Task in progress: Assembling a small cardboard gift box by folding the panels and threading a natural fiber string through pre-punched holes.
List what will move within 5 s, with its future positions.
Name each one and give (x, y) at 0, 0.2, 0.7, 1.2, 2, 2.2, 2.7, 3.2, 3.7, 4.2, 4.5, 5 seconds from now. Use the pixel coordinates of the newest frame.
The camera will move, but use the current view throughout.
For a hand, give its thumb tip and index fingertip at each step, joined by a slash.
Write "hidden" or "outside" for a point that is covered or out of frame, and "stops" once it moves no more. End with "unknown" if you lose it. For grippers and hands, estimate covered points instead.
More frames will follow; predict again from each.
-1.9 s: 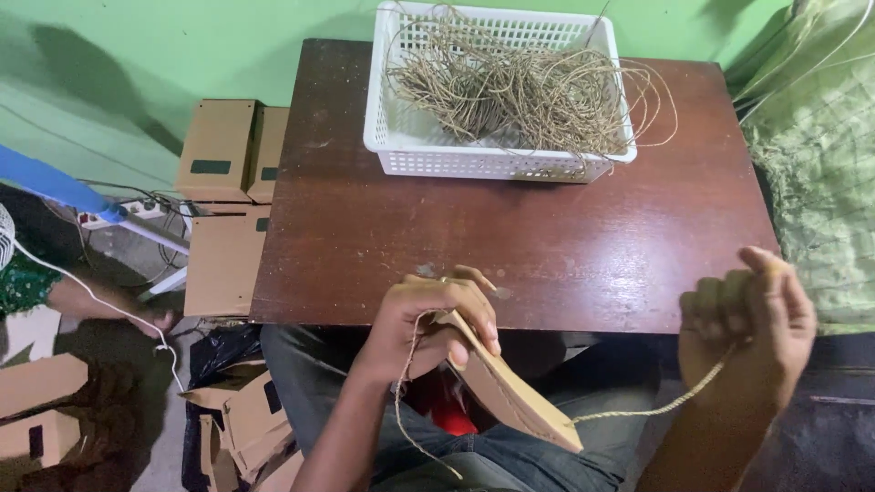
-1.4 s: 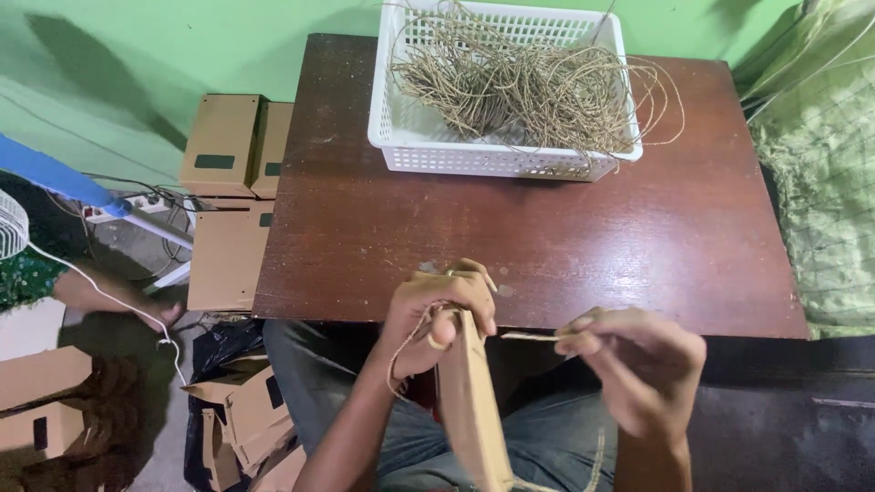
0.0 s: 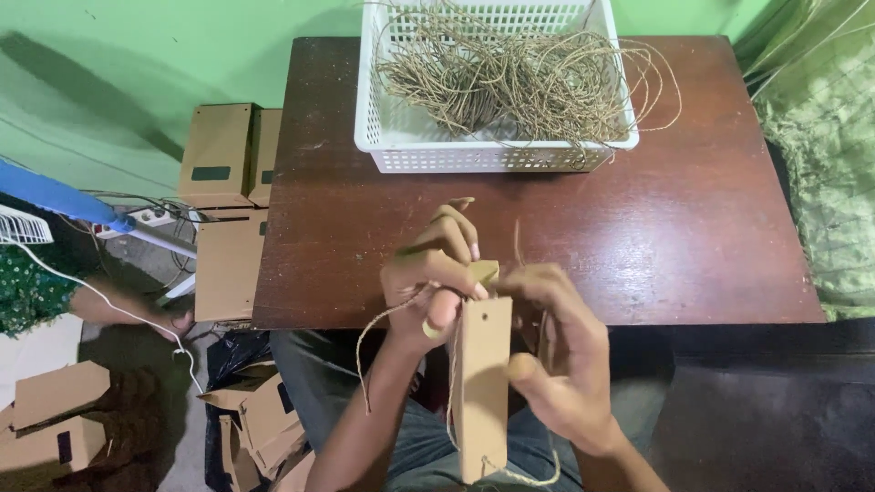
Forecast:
brown cardboard gift box: (484, 372) (467, 383) (487, 379) (568, 260) (537, 248) (535, 248) (539, 249) (543, 248) (580, 255) (565, 258) (519, 261) (508, 261)
natural fiber string: (495, 469) (485, 473) (497, 476) (512, 378) (513, 378) (506, 387) (505, 386) (505, 389) (486, 384) (518, 331) (505, 348) (495, 332)
left hand: (448, 316)/(483, 296) (456, 337)/(476, 300) (514, 377)/(531, 338) (492, 321)/(510, 319) (474, 289)/(464, 271) (468, 295)/(462, 274) (471, 295)/(467, 277) (479, 297)/(473, 276) (491, 313)/(490, 287) (490, 312)/(495, 309) (507, 325)/(508, 309) (485, 320)/(485, 313)
right hand: (516, 368)/(494, 291) (474, 368)/(485, 300) (516, 366)/(536, 331) (511, 309)/(532, 295) (504, 309)/(509, 310) (501, 306)/(504, 319) (502, 304)/(505, 323) (491, 299)/(499, 310) (493, 304)/(531, 251) (529, 306)/(528, 295) (538, 315)/(536, 310) (841, 369)/(788, 332)

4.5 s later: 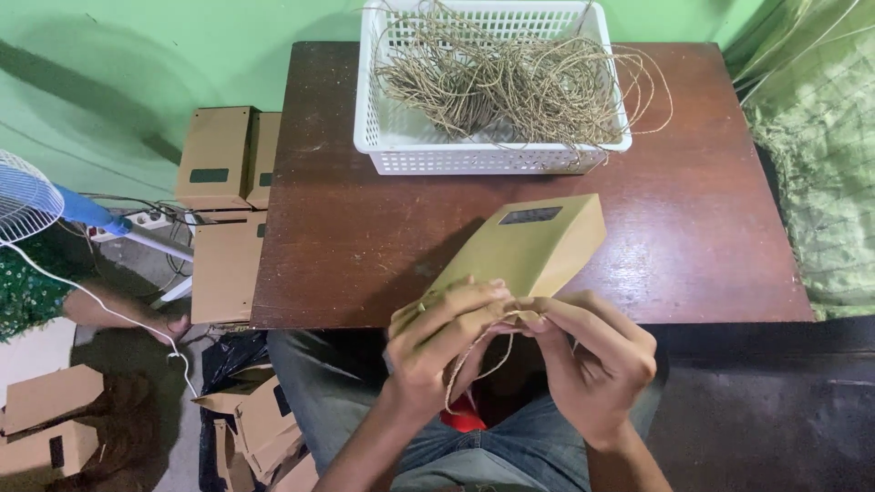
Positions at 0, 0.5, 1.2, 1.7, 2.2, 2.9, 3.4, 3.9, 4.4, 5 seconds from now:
brown cardboard gift box: (517, 257) (506, 257) (511, 271) (513, 292) (484, 278) (493, 279) (485, 283) (491, 283) (498, 291) (494, 293)
natural fiber string: (503, 342) (494, 326) (504, 351) (538, 314) (539, 277) (561, 262) (542, 265) (573, 279) (581, 300) (586, 316)
left hand: (505, 319)/(506, 304) (484, 315)/(484, 307) (496, 336)/(502, 330) (457, 342)/(451, 271) (436, 269)/(430, 233) (454, 278)/(451, 251) (434, 290)/(436, 260) (451, 301)/(455, 288) (473, 333)/(468, 314) (441, 344)/(462, 323)
right hand: (535, 310)/(533, 305) (825, 360)/(776, 325) (521, 336)/(532, 265) (636, 259)/(605, 255) (624, 235)/(599, 239) (527, 285)/(538, 277) (627, 245)/(595, 228) (657, 244)/(639, 226) (708, 254)/(704, 218) (731, 265)/(738, 217)

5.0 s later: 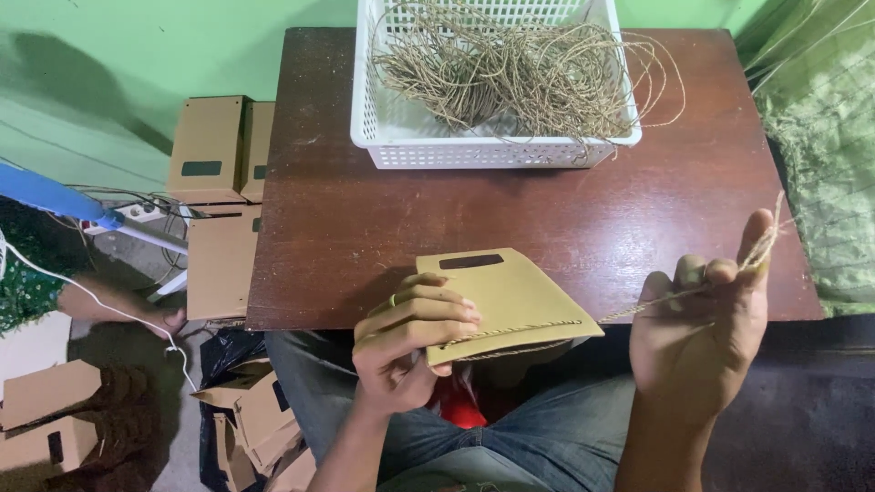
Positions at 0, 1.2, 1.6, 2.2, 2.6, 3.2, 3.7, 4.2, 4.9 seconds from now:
brown cardboard gift box: (503, 303) (516, 286) (513, 288) (504, 294) (502, 294) (517, 296) (509, 295) (511, 289) (511, 285)
natural fiber string: (596, 321) (589, 304) (591, 311) (604, 321) (605, 328) (598, 323) (569, 313) (534, 331) (588, 305)
left hand: (447, 360)/(469, 334) (460, 331)/(473, 306) (463, 332)/(469, 306) (450, 325)/(464, 313) (456, 339)/(464, 319) (473, 341)/(471, 317) (459, 332)/(458, 310) (458, 322)/(461, 307) (453, 316)/(462, 301)
right hand: (754, 272)/(760, 219) (849, 304)/(832, 295) outside/(859, 308) (872, 317)/outside outside outside/(862, 305) (786, 274)/(800, 273) (539, 351)/(573, 263) (761, 308)/(745, 310)

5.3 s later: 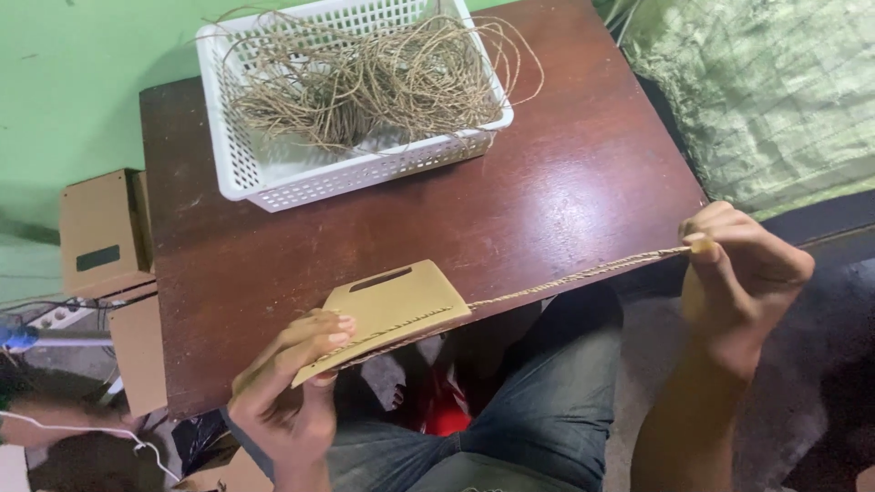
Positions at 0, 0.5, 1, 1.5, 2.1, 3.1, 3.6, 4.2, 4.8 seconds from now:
brown cardboard gift box: (388, 314) (394, 315) (394, 323) (400, 327) (399, 331) (396, 329) (385, 321) (382, 317) (384, 312)
natural fiber string: (489, 302) (491, 296) (496, 300) (498, 304) (499, 307) (500, 311) (496, 286) (485, 258) (487, 267)
left hand: (326, 371)/(344, 342) (329, 373)/(347, 337) (329, 376)/(345, 351) (336, 391)/(352, 352) (336, 396)/(352, 357) (324, 365)/(347, 360) (316, 348)/(337, 337) (308, 319)/(328, 306) (311, 311)/(328, 302)
right hand: (697, 238)/(691, 248) (734, 231)/(706, 248) (750, 215)/(746, 266) (759, 220)/(855, 211) (785, 238)/(784, 238) (795, 212)/(818, 230) (785, 186)/(782, 208) (739, 183)/(740, 203) (715, 246)/(730, 245)

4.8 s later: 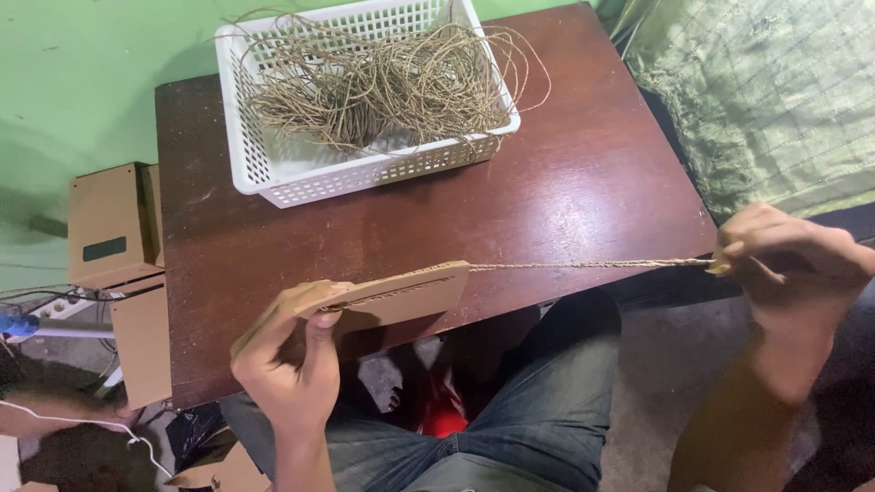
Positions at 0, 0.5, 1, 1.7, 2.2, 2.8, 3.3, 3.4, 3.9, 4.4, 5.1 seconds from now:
brown cardboard gift box: (394, 303) (393, 306) (390, 299) (398, 300) (393, 302) (393, 301) (394, 297) (394, 298) (395, 298) (394, 300) (388, 256)
natural fiber string: (492, 267) (494, 277) (479, 267) (433, 287) (445, 291) (483, 279) (494, 256) (493, 257) (496, 258) (499, 260) (657, 282)
left hand: (325, 300)/(341, 292) (322, 314)/(338, 297) (318, 309)/(334, 294) (325, 308)/(337, 297) (327, 305)/(336, 296) (326, 314)/(339, 297) (326, 299)/(345, 289) (330, 301)/(344, 289) (332, 299)/(344, 292) (324, 296)/(347, 290) (688, 467)/(681, 316)
right hand: (714, 252)/(729, 252) (743, 244)/(762, 241) (656, 223)/(662, 225) (433, 327)/(436, 243) (457, 320)/(473, 272) (531, 278)/(524, 274) (671, 220)/(674, 217) (683, 220)/(687, 214) (706, 252)/(705, 246) (731, 239)/(719, 246) (791, 278)/(771, 279)

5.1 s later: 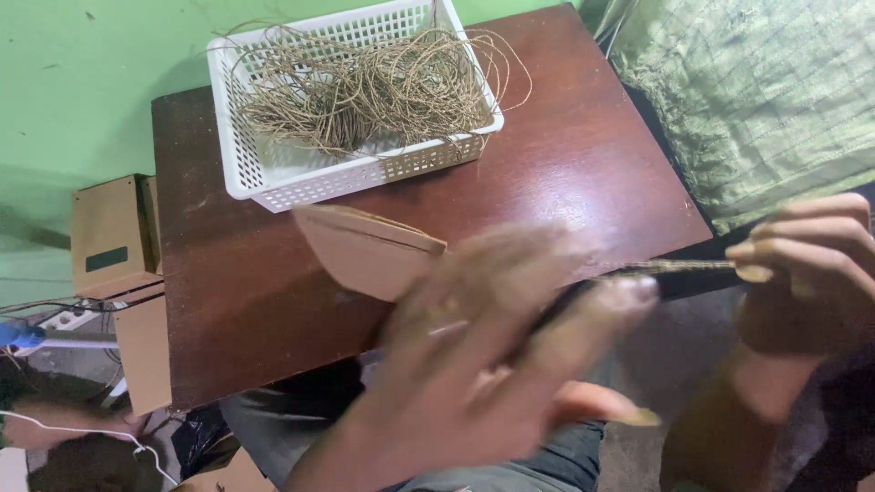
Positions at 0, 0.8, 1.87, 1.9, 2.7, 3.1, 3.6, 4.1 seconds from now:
brown cardboard gift box: (372, 251) (420, 201) (365, 221) (364, 221) (360, 221) (393, 213) stops
natural fiber string: (629, 267) (604, 275) (530, 310) (530, 311) (405, 291) (405, 295) (403, 299) (401, 302)
left hand: (627, 422)/(623, 285) (584, 275)/(573, 284) (519, 309)/(522, 316) (516, 310)/(522, 317) (507, 319)/(513, 295) (497, 318)/(503, 299) (482, 318)/(486, 297) (468, 337)/(499, 330)
right hand: (750, 255)/(736, 259) (667, 273)/(653, 273) (541, 314)/(548, 307) (539, 315)/(542, 306) (525, 295)/(522, 314) (512, 293)/(520, 313) (505, 324)/(546, 354) (511, 330)/(521, 330)

